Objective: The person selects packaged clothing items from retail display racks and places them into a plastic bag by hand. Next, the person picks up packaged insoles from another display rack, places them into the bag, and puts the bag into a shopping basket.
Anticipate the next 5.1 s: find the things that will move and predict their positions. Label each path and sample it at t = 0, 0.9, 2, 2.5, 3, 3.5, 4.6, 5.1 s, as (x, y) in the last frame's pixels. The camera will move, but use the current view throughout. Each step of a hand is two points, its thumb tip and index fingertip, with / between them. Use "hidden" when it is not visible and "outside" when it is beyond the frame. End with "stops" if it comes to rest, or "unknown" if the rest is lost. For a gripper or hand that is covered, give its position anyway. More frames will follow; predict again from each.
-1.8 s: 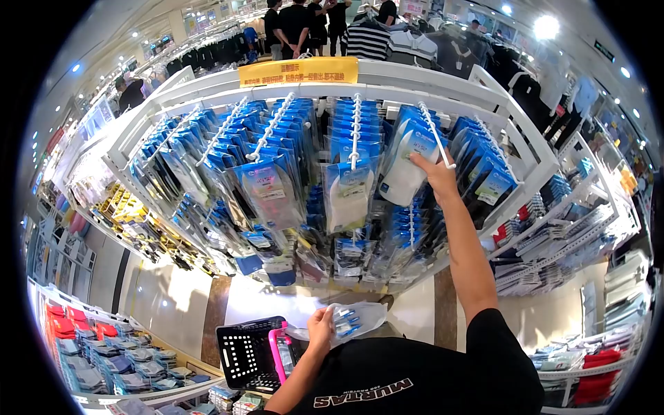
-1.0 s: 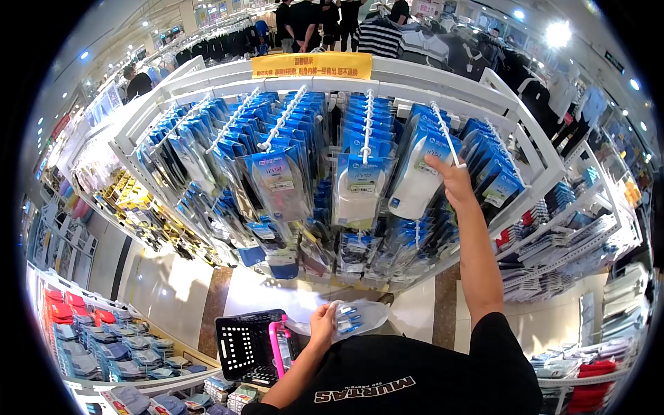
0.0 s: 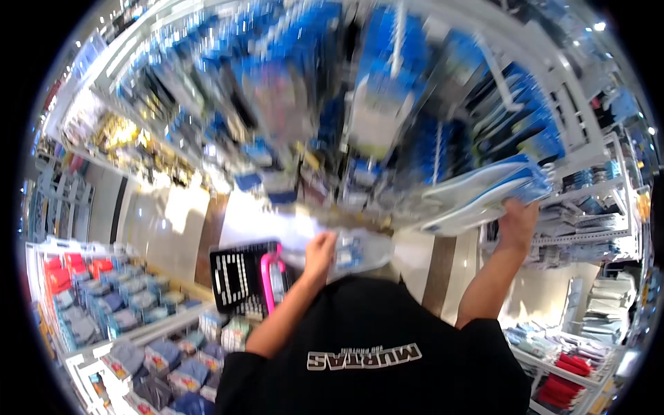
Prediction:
bunch of white sock packs: (483, 197) (365, 233) (369, 252) (369, 253) (368, 254) (366, 251) (359, 249) (350, 254)
left hand: (335, 234)/(337, 240) (334, 226)/(337, 229) (346, 232)/(349, 237) (353, 237)/(354, 241) (349, 236)/(352, 240) (344, 229)/(347, 232) (336, 232)/(340, 236) (331, 237)/(334, 241)
right hand: (508, 198)/(519, 168) (364, 237)/(367, 222) (382, 267)/(381, 244) (385, 265)/(380, 244) (380, 262)/(377, 244) (383, 261)/(380, 245) (373, 257)/(367, 236) (471, 72)/(503, 66)

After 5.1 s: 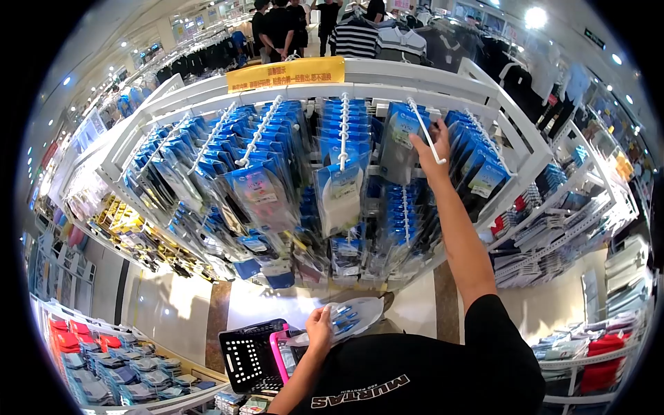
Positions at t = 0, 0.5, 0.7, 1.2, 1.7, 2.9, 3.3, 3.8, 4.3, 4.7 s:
bunch of gray sock packs: (402, 142) (395, 150) (399, 152) (408, 171) (430, 203) (390, 279) (360, 296) (364, 305) (367, 302) (364, 310)
left hand: (327, 306)/(331, 310) (330, 309)/(333, 312) (331, 309)/(334, 312) (331, 308)/(334, 311) (334, 305)/(337, 308) (330, 293)/(333, 296) (332, 292)/(335, 295) (336, 297)/(338, 301) (339, 299)/(342, 304) (342, 300)/(344, 305)
right hand: (412, 137)/(439, 120) (403, 137)/(411, 128) (405, 136)/(413, 126) (413, 151)/(418, 140) (436, 177)/(437, 161) (396, 276)/(397, 263) (361, 297)/(366, 282) (371, 311)/(371, 293) (377, 305)/(376, 286) (374, 312)/(371, 292)

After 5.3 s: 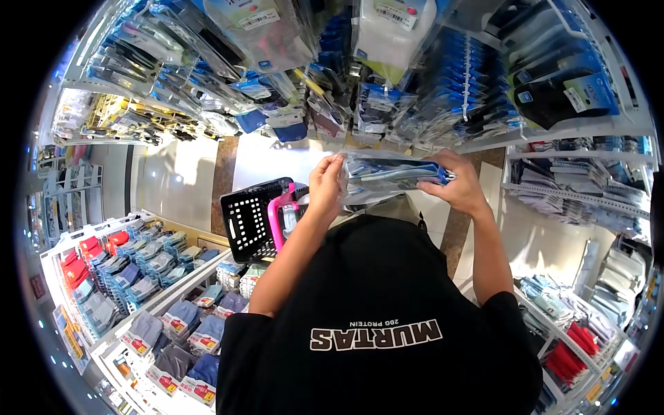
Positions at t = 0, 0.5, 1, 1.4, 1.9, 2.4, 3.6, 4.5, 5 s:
clear plastic bag: (373, 183) (374, 170) (364, 165) (359, 155) (367, 162) (405, 204) (380, 195) (367, 176) (367, 178)
bunch of gray sock packs: (394, 174) (394, 173) (384, 163) (379, 169) (380, 183) (364, 195) hidden hidden hidden
gray sock pack with blue header: outside outside outside outside outside outside outside (445, 133) (374, 175)
left hand: (340, 156)/(343, 159) (345, 155)/(342, 154) (328, 145)/(324, 141) (323, 143)/(325, 147) (340, 146)/(341, 150) (372, 173)/(372, 178) (350, 176)/(352, 177) (335, 155)/(342, 160) (344, 156)/(348, 161)
right hand: (424, 186)/(428, 164) (417, 182)/(428, 169) (413, 170)/(420, 163) (401, 203)/(399, 184) (393, 202)/(384, 184) (361, 201)/(359, 176) outside (472, 140)/(474, 119) (390, 174)/(383, 166)

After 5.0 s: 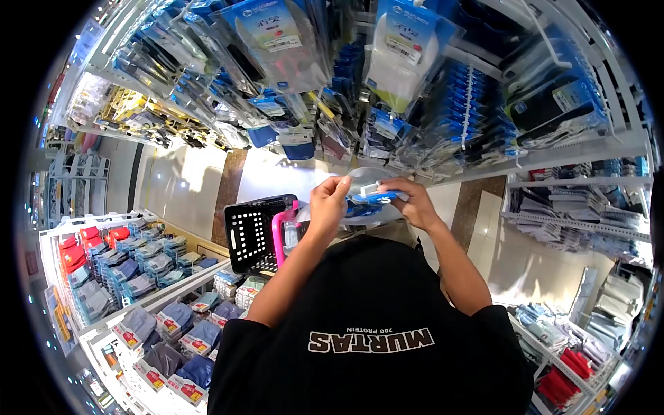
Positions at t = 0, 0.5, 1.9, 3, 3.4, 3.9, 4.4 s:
clear plastic bag: (368, 199) (370, 198) (349, 196) (248, 231) (279, 233) (286, 227) (293, 226)
left hand: (349, 178)/(352, 182) (350, 187)/(355, 191) (317, 151)/(326, 154) (217, 229)/(218, 230) (264, 245)/(264, 247) (287, 244)/(286, 244) (269, 219)/(281, 219)
right hand: (390, 197)/(383, 189) (384, 198)/(381, 188) (398, 216)/(393, 195) (388, 222)/(387, 213) (392, 220)/(395, 210) (382, 227)/(383, 216) (386, 222)/(389, 216)

